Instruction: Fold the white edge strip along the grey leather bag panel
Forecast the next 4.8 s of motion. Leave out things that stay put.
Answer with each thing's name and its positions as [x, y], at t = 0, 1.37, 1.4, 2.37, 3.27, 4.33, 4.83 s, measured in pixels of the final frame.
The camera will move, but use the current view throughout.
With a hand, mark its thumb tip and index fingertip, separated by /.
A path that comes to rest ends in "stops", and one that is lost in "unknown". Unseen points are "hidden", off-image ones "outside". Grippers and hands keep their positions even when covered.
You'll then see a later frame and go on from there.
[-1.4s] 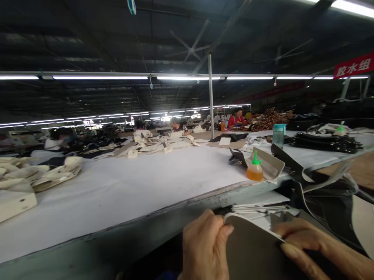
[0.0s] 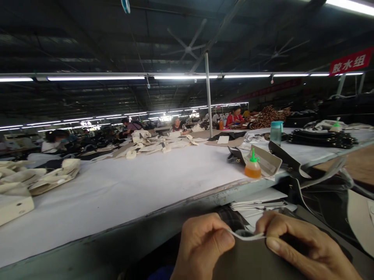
grey leather bag panel with white edge: [251, 263] [243, 250] [243, 250] [260, 263] [257, 250] [247, 259] [268, 273]
left hand: [232, 224]/[228, 245] [216, 219]/[222, 216] [217, 219]/[222, 216] [226, 229]/[229, 252] [226, 232]/[232, 244] [233, 229]/[232, 216] [238, 239]/[241, 239]
right hand: [266, 234]/[275, 254] [261, 231]/[265, 240] unknown

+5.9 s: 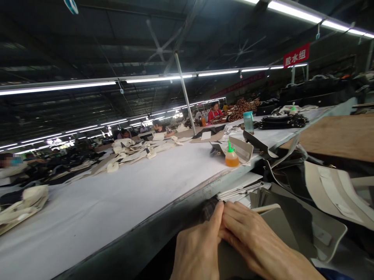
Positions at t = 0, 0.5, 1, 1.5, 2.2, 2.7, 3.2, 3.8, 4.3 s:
grey leather bag panel with white edge: [237, 261] [225, 251] [217, 233] [236, 237] [243, 234] [242, 240] [242, 239] [245, 244] [250, 242]
left hand: [213, 234]/[221, 201] [206, 221]/[217, 222] [197, 219]/[203, 217] [192, 239]/[203, 221] [197, 242]/[211, 234] [210, 232]/[219, 232] [209, 231]/[215, 227] [226, 220]/[231, 240] [227, 226]/[233, 230]
right hand: [222, 228]/[222, 238] [217, 228]/[214, 227] [243, 206]/[235, 192] [245, 195]/[252, 205] [256, 195]/[256, 197] [254, 200]/[257, 211] [253, 205]/[252, 213] [254, 214]/[253, 219] [250, 213]/[248, 221]

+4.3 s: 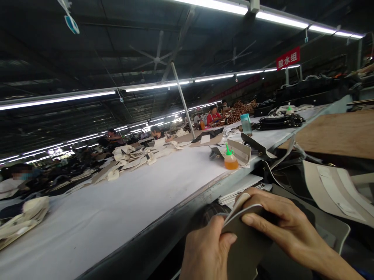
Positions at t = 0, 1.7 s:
grey leather bag panel with white edge: [245, 245] [233, 249]
left hand: [223, 230]/[230, 234] [201, 238]/[205, 223]
right hand: [243, 216]/[243, 223] [272, 226]/[252, 203]

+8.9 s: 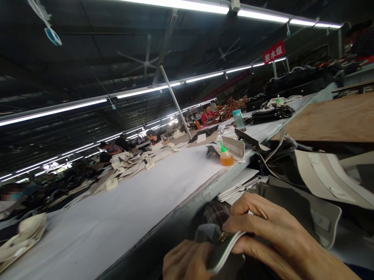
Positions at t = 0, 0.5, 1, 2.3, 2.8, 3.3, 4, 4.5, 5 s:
grey leather bag panel with white edge: [225, 255] [235, 235] [211, 208] [226, 215] hidden hidden hidden hidden hidden
grey leather bag panel with white edge: [286, 204] [286, 204] [286, 204] [286, 204] [286, 204] [286, 204] [279, 238] [273, 211] [268, 215]
right hand: [234, 248]/[224, 241] [246, 181]/[254, 193] [228, 172]/[232, 175] [234, 184]/[234, 186] unknown

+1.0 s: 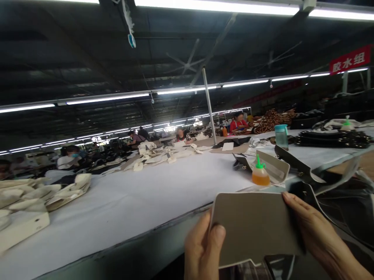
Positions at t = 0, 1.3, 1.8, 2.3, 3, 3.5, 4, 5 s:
grey leather bag panel with white edge: [256, 227] [272, 242] hidden hidden hidden hidden hidden hidden
grey leather bag panel with white edge: outside outside outside outside outside [339, 265] [328, 266] [327, 241]
right hand: [278, 194]/[278, 198] [286, 210]/[284, 212] unknown

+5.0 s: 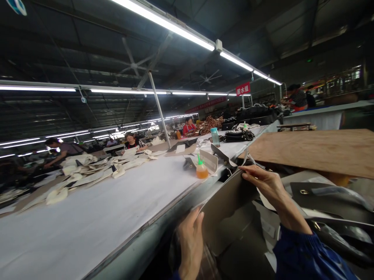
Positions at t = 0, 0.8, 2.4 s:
grey leather bag panel with white edge: [228, 212] [228, 224] [208, 205]
left hand: [200, 212]/[204, 205] [202, 198]/[206, 197] [147, 176]/[144, 176]
right hand: [241, 172]/[239, 167] [214, 202]/[215, 198] [217, 196]/[218, 202]

